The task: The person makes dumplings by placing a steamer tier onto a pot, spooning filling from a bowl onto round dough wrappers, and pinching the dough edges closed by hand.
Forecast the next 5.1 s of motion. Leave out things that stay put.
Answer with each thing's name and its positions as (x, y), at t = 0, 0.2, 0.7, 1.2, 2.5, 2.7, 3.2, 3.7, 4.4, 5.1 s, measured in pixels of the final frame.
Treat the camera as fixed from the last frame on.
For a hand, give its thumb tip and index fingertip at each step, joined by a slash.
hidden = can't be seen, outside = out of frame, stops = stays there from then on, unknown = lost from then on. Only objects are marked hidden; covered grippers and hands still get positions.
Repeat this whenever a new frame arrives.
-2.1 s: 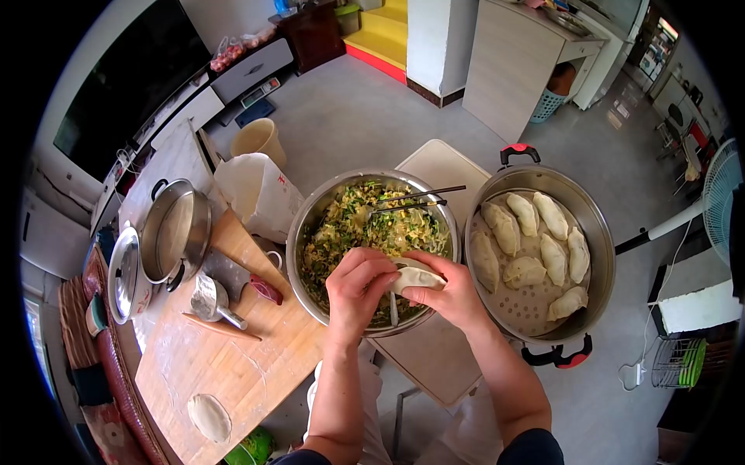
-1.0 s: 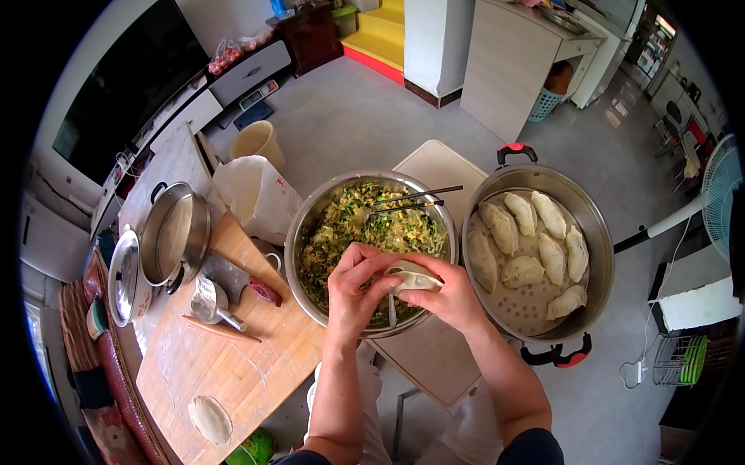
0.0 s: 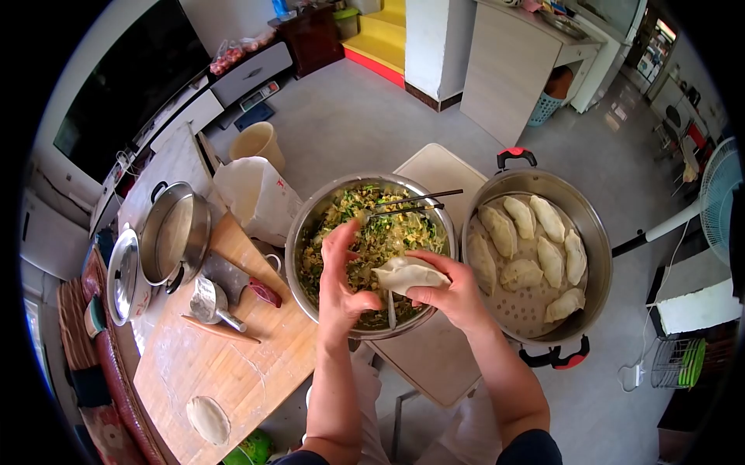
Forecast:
folded crescent dumpling: (411, 276) (405, 274) (367, 264) (380, 266) (407, 274) (406, 277) (406, 278) (405, 282) (406, 278) (360, 411)
left hand: (385, 315)/(351, 220) (398, 317)/(396, 232) (366, 281)/(365, 233) (388, 283)/(382, 235) (422, 291)/(417, 254) (426, 294)/(420, 253) (428, 294)/(422, 256) (426, 299)/(427, 266) (416, 292)/(412, 252) (385, 418)/(368, 341)
right hand: (409, 294)/(408, 256) (408, 295)/(403, 249) (406, 273)/(414, 239) (413, 270)/(416, 251) (413, 280)/(415, 264) (413, 281)/(413, 266) (410, 281)/(411, 265) (405, 288)/(401, 272) (425, 285)/(435, 231) (352, 426)/(336, 413)

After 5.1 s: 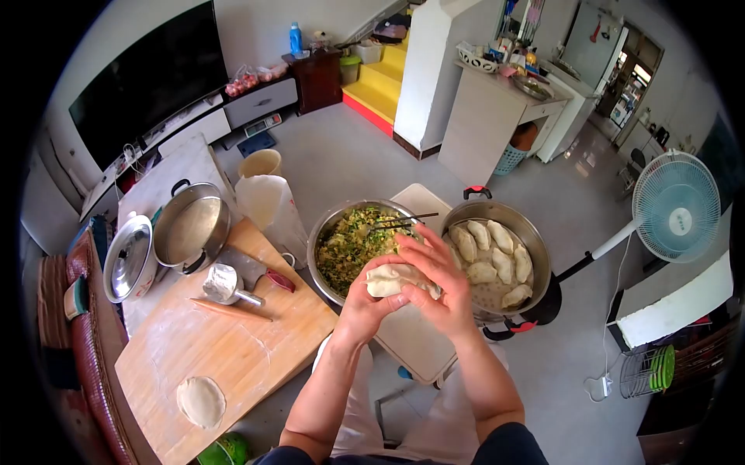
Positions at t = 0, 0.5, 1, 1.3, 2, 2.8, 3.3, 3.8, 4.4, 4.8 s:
folded crescent dumpling: (400, 281) (371, 351) (388, 375) (362, 376) (258, 340) (253, 343) (261, 338) (488, 272) (480, 290) (475, 294)
left hand: (411, 294)/(399, 257) (373, 359)/(369, 300) (356, 366)/(389, 329) (341, 374)/(358, 345) (232, 365)/(227, 354) (254, 352)/(244, 336) (262, 347)/(247, 321) (392, 315)/(394, 300) (389, 307)/(393, 299) (386, 306)/(392, 298)
right hand: (403, 274)/(400, 259) (456, 368)/(439, 307) (442, 378)/(432, 324) (364, 396)/(354, 343) (264, 346)/(257, 326) (265, 345)/(253, 331) (266, 349)/(268, 339) (484, 283)/(480, 262) (491, 297)/(488, 278) (481, 301)/(480, 289)

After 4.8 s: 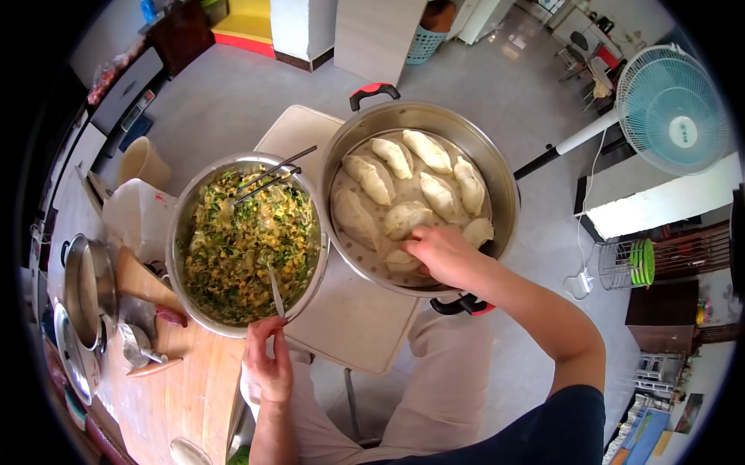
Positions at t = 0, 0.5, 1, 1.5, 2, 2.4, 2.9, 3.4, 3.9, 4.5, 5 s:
steel steamer tier with black handles: (88, 293) (88, 293) (88, 293) (88, 293) (88, 293) (91, 290) (43, 253) (183, 36) (494, 121) (444, 186) (442, 190)
left hand: (275, 331)/(277, 320) (275, 331)/(276, 321) (275, 346)/(273, 334) (230, 436)/(220, 433) (93, 349)/(103, 354) (102, 324)/(104, 320) (60, 311)/(62, 313) (126, 237)/(141, 223) (320, 194)/(307, 152) (360, 229)/(324, 196) (368, 234)/(344, 206)
right hand: (418, 266)/(412, 248) (433, 269)/(432, 245) (501, 224)/(504, 201) (516, 271)/(519, 252) (516, 301)/(520, 282) (504, 305)/(508, 286) (351, 257)/(343, 209) (404, 48)/(464, 58) (595, 186)/(575, 174) (539, 208)/(525, 199) (537, 210)/(523, 201)

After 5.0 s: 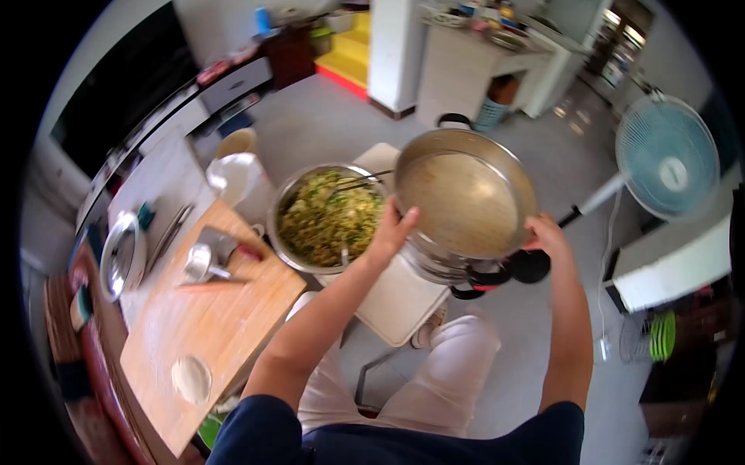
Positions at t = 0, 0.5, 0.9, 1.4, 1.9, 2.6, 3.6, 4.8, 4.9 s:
round dough wrapper: (191, 379) (191, 379) (196, 375) (200, 373) (196, 371) (247, 288) (261, 244) (265, 236) (265, 236)
metal spoon: (345, 252) (345, 252) (345, 252) (345, 252) (345, 252) (345, 252) (350, 205) (321, 229) (321, 223)
left hand: (418, 208)/(409, 197) (208, 329)/(202, 321) (179, 378)/(177, 375) (184, 376)/(182, 376) (185, 371)/(182, 369) (231, 284)/(242, 264) (236, 236)/(247, 222) (241, 233)/(250, 220) (241, 232)/(251, 219)
right hand: (526, 223)/(520, 220) (516, 246)/(514, 232) (324, 283)/(317, 277) (297, 305)/(291, 302) (254, 345)/(250, 343) (240, 294)/(235, 267) (353, 207)/(352, 202) (331, 224)/(326, 225) (332, 219)/(326, 219)

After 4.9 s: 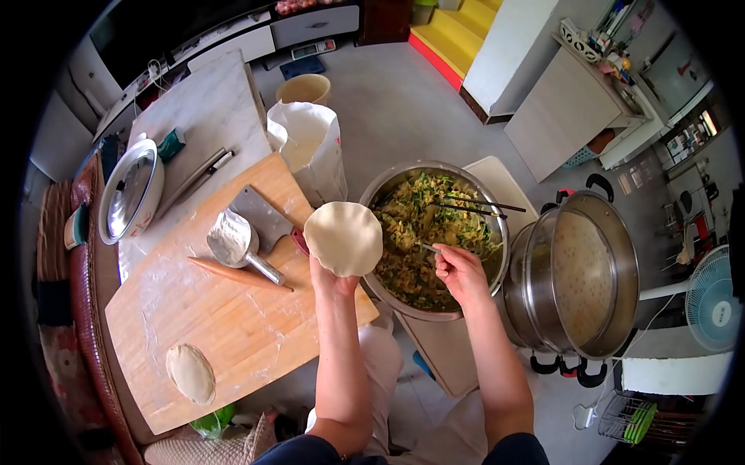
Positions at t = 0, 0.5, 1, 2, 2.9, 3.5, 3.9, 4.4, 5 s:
round dough wrapper: (343, 238) (395, 237) (388, 238) (352, 235) (391, 235) (362, 233) (353, 234) (375, 233) (393, 235)
metal spoon: (424, 245) (427, 240) (439, 238) (419, 253) (408, 254) (446, 261) (413, 258) (447, 226) (416, 254)
left hand: (313, 229)/(333, 214) (353, 221)/(387, 207) (346, 221)/(376, 207) (312, 226)/(339, 206) (347, 220)/(384, 205) (321, 222)/(354, 202) (311, 225)/(342, 204) (331, 219)/(365, 202) (350, 218)/(387, 201)
right hand: (446, 250)/(436, 245) (446, 262)/(443, 245) (459, 265)/(457, 252) (434, 254)/(427, 251) (427, 283)/(420, 271) (453, 262)/(449, 258) (429, 259)/(421, 255) (471, 237)/(461, 227) (437, 289)/(429, 271)

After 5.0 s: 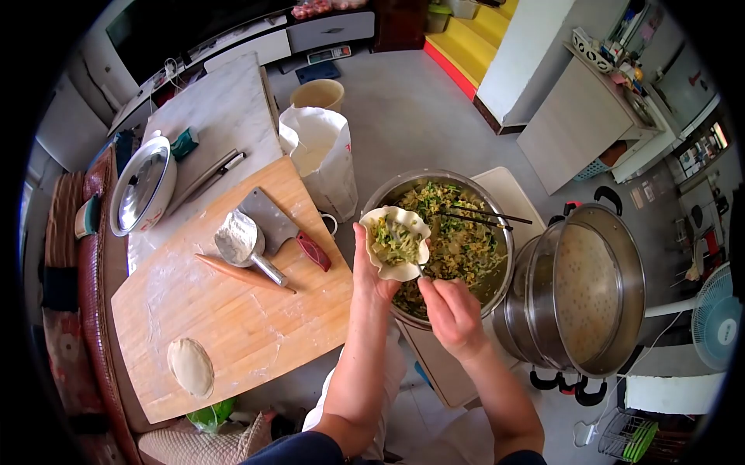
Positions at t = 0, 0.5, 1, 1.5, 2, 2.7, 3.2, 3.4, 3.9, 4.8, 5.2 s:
round dough wrapper: (395, 243) (391, 242) (410, 248) (410, 245) (408, 247) (412, 251) (414, 253) (414, 251) (413, 247) stops
metal spoon: (414, 263) (455, 266) hidden hidden hidden (442, 300) stops
left hand: (353, 224)/(390, 209) (348, 222)/(386, 206) (370, 220)/(410, 211) (373, 221)/(418, 218) (369, 222)/(416, 221) (374, 223)/(422, 229) (374, 222)/(421, 231) (369, 223)/(423, 227) (424, 273)/(425, 227) (433, 264)/(432, 224) (435, 263)/(434, 225)
right hand: (434, 299)/(426, 280) (467, 285)/(465, 272) (432, 285)/(425, 272) (423, 268)/(422, 261) (424, 257)/(425, 250) (428, 250)/(438, 244) (430, 248)/(436, 240) (433, 248)/(437, 242) (442, 246)/(447, 241) (444, 242)/(448, 232) (436, 250)/(436, 238)

